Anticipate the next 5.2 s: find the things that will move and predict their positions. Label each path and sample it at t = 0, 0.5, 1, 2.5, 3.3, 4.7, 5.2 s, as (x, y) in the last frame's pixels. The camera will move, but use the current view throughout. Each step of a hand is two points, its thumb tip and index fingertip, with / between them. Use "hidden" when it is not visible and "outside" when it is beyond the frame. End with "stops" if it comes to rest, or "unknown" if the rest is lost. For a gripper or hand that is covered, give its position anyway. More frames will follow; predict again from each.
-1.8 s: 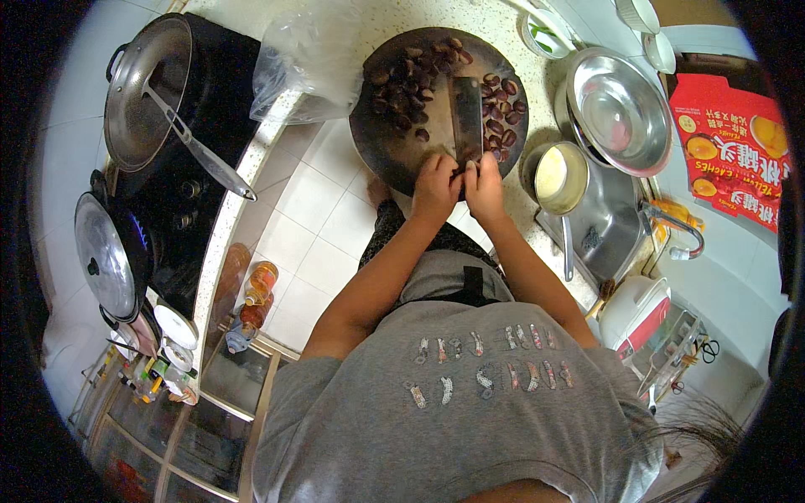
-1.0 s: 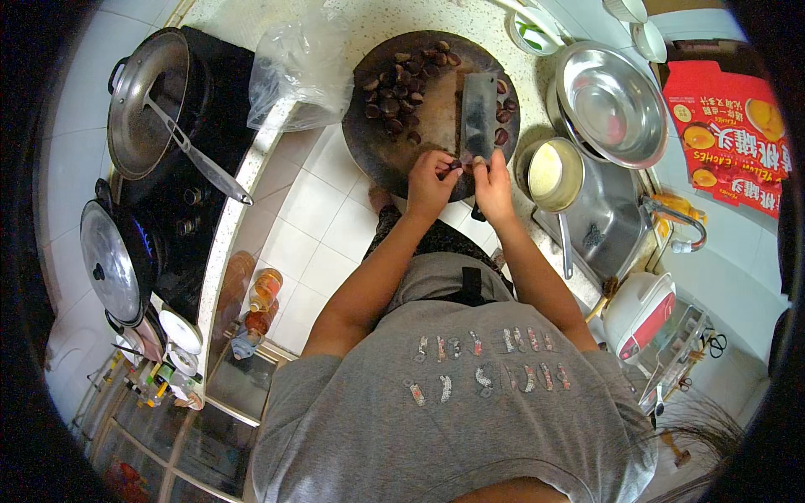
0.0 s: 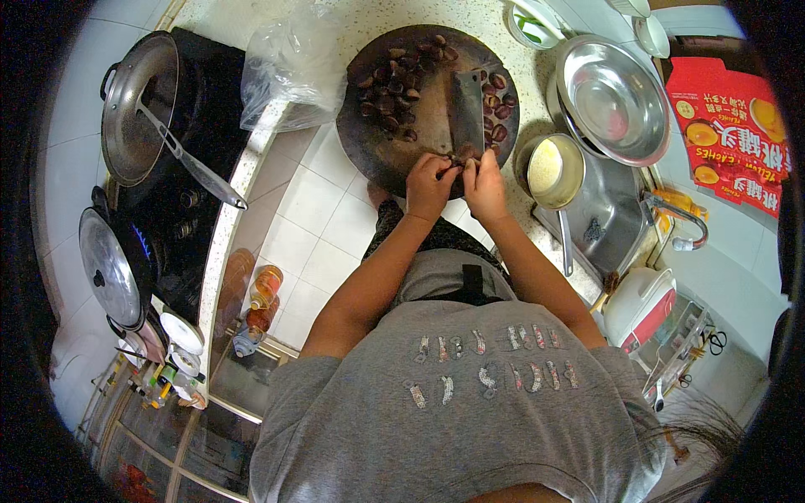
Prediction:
steel cleaver with black handle: (468, 122) (454, 118) (498, 112) (466, 138) (457, 124) stops
dark brown chestnut: (453, 165) (448, 169) (441, 150) hidden hidden hidden hidden
left hand: (456, 169)/(448, 165) (453, 168)/(446, 164) (448, 152)/(438, 147) (446, 172)/(438, 155) (445, 175)/(438, 165) (448, 176)/(445, 169) (450, 173)/(447, 169)
right hand: (468, 162)/(476, 160) (461, 156)/(470, 152) (497, 149)/(498, 147) (476, 176)/(479, 172) (461, 157)/(469, 158) stops

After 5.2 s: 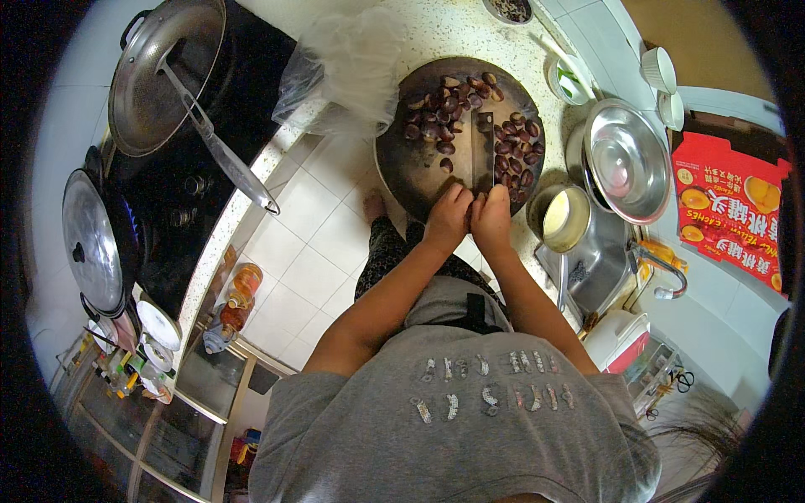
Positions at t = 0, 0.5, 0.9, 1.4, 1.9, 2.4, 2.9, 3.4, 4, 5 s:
steel cleaver with black handle: (485, 156) (492, 161) (502, 165) (496, 163) (496, 163) (491, 161) (485, 156) (531, 176) (532, 188) (498, 180)
dark brown chestnut: (471, 204) (471, 206) (471, 206) (471, 200) (471, 199) (470, 200) (470, 200) (470, 196) (482, 185) hidden
left hand: (470, 206)/(468, 201) (472, 209)/(469, 200) (474, 209)/(469, 201) (475, 206)/(467, 195) (473, 205)/(467, 196) (470, 204)/(467, 196) (472, 205)/(466, 197) (475, 203)/(472, 188) (477, 191)/(474, 182) (468, 206)/(461, 193)
right hand: (480, 196)/(486, 195) (486, 200)/(491, 200) (495, 199)/(501, 198) (492, 200)/(497, 200) (490, 201)/(496, 198) (485, 200)/(491, 198) (488, 191)/(493, 190) (524, 205)/(523, 199) (525, 215)/(525, 212) (492, 213)/(493, 205)

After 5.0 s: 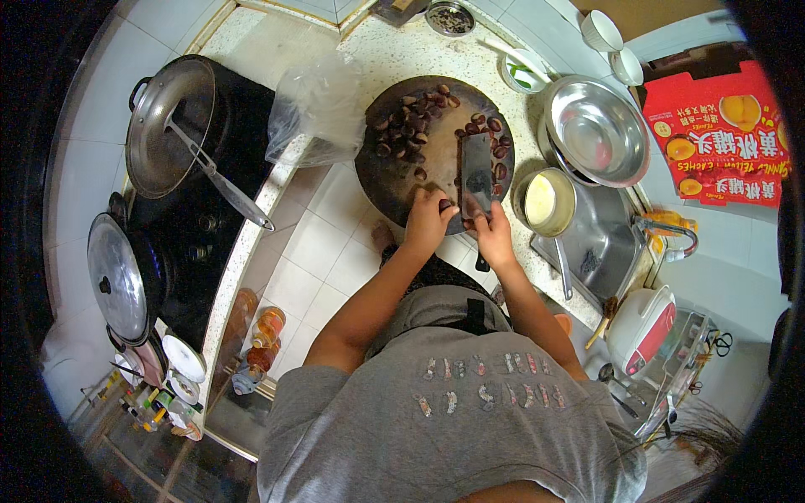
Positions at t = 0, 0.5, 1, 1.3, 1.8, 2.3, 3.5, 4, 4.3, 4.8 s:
steel cleaver with black handle: (475, 181) (465, 174) (464, 169) (460, 165) (457, 164) (459, 164) (464, 166) (464, 165) (461, 166) (453, 165)
right hand: (476, 212)/(476, 205) (467, 205)/(471, 205) (464, 202)/(470, 202) (459, 199)/(465, 198) (454, 198)/(460, 195) (455, 200)/(460, 199) (465, 198)/(471, 199) (464, 201)/(471, 201) (463, 202)/(469, 201) (457, 200)/(463, 198)

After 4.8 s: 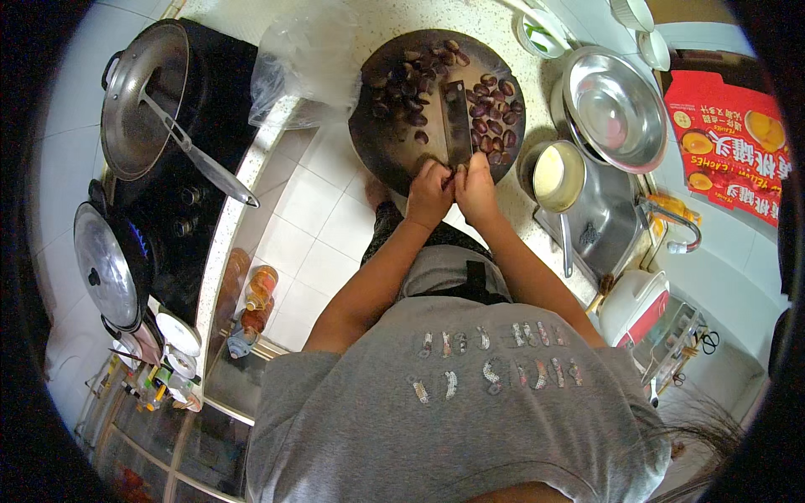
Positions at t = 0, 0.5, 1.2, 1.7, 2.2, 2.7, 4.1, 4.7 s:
steel cleaver with black handle: (458, 128) (512, 119) (510, 143) (466, 131) (465, 129) (465, 129) (448, 126) (468, 128)
dark brown chestnut: (421, 137) (421, 137) (422, 138) (447, 171) (447, 170) (449, 168) (446, 173) (451, 176)
left hand: (454, 178)/(446, 175) (457, 171)/(449, 166) (426, 144)/(424, 134) (449, 176)/(440, 167) (449, 175)/(440, 168) (450, 174)/(441, 169) (447, 171)/(440, 167) (454, 175)/(445, 168)
right hand: (460, 166)/(467, 164) (508, 152)/(509, 152) (505, 174)/(506, 169) (469, 168)/(472, 167) (465, 164)/(473, 164) (466, 166)/(472, 164) (454, 157)/(464, 158) (469, 160)/(468, 157)

